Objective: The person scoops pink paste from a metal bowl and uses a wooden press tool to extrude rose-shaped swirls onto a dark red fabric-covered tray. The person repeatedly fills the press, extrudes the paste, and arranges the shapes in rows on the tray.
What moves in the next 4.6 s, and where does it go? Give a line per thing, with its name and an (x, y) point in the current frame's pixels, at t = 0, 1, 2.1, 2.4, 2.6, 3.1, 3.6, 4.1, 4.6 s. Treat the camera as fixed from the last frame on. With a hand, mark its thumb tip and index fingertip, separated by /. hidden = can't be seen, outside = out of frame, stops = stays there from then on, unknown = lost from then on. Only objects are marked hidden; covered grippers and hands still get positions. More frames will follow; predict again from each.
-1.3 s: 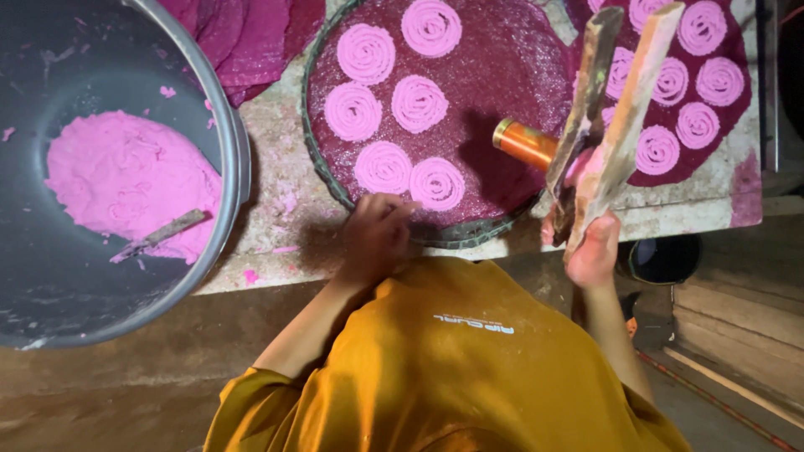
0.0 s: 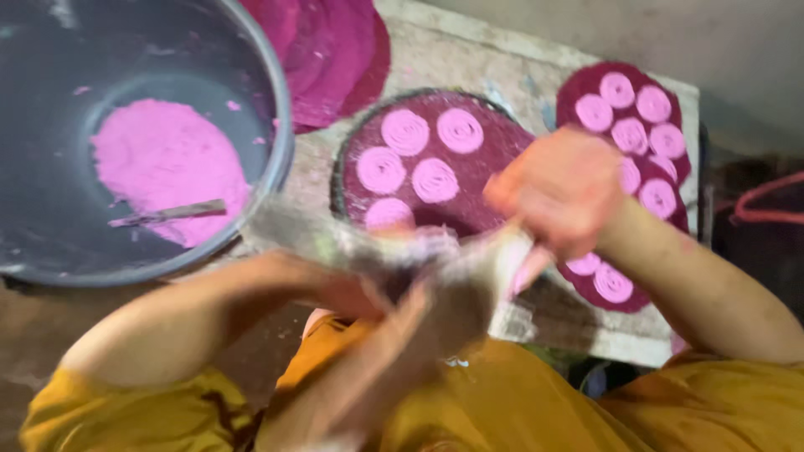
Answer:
wooden press half with brass barrel: (377, 257) outside outside outside outside (57, 217) (19, 206) outside outside
wooden press lever with white plunger: (421, 326) outside outside outside outside (124, 136) (63, 97) (50, 91) outside
thin wooden spatula: (173, 213) (173, 213) (232, 220) (207, 217) (199, 204) (98, 190) (66, 163) (46, 156) (30, 160)
left hand: (421, 323)/(450, 276) (27, 223)/(13, 191) (12, 211)/outside outside outside (94, 227)/(80, 192) (73, 208)/(51, 165) (53, 200)/(34, 165) (12, 204)/outside
right hand: (500, 291)/(495, 197) (154, 168)/(119, 126) (258, 229)/(252, 220) (221, 224)/(223, 221) (214, 199)/(209, 198) (81, 215)/(48, 200) (56, 189)/(46, 184) (80, 165)/(44, 148) (93, 164)/(53, 148)

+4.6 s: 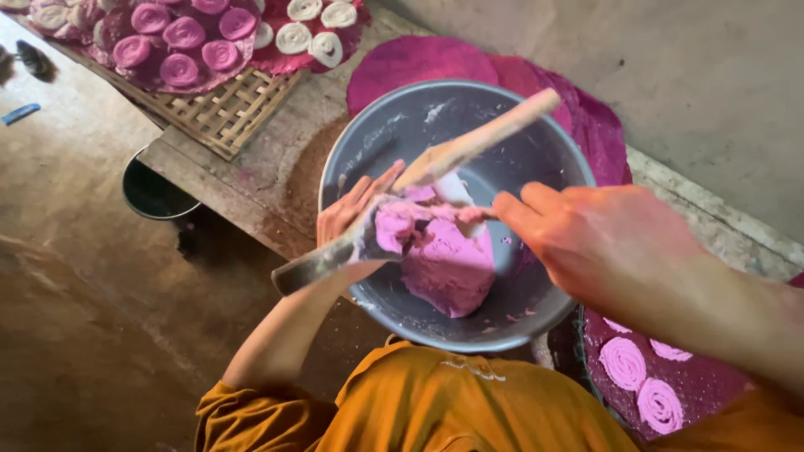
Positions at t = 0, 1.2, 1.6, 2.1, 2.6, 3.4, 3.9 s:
wooden press half with brass barrel: (371, 236) (388, 172) (431, 186) (594, 339) (709, 404) (801, 363) (692, 366)
wooden press lever with white plunger: (452, 156) (414, 87) (487, 111) (794, 421) outside outside (754, 358)
thin wooden spatula: (477, 215) (453, 230) (472, 241) stops
round tray covered with dark red fabric: (672, 358) (672, 358) (672, 358) (672, 358) (672, 358) (632, 333) (716, 316)
left hand: (401, 227)/(391, 174) (399, 157)/(391, 130) (441, 226)/(453, 208) (622, 382)/(627, 356) (715, 440)/(736, 416) (546, 286)/(547, 260) (676, 275)/(727, 259)
right hand: (562, 245)/(534, 223) (460, 237)/(459, 213) (519, 233)/(521, 186) (775, 439)/outside outside outside/(769, 394) (783, 405)/(700, 411)

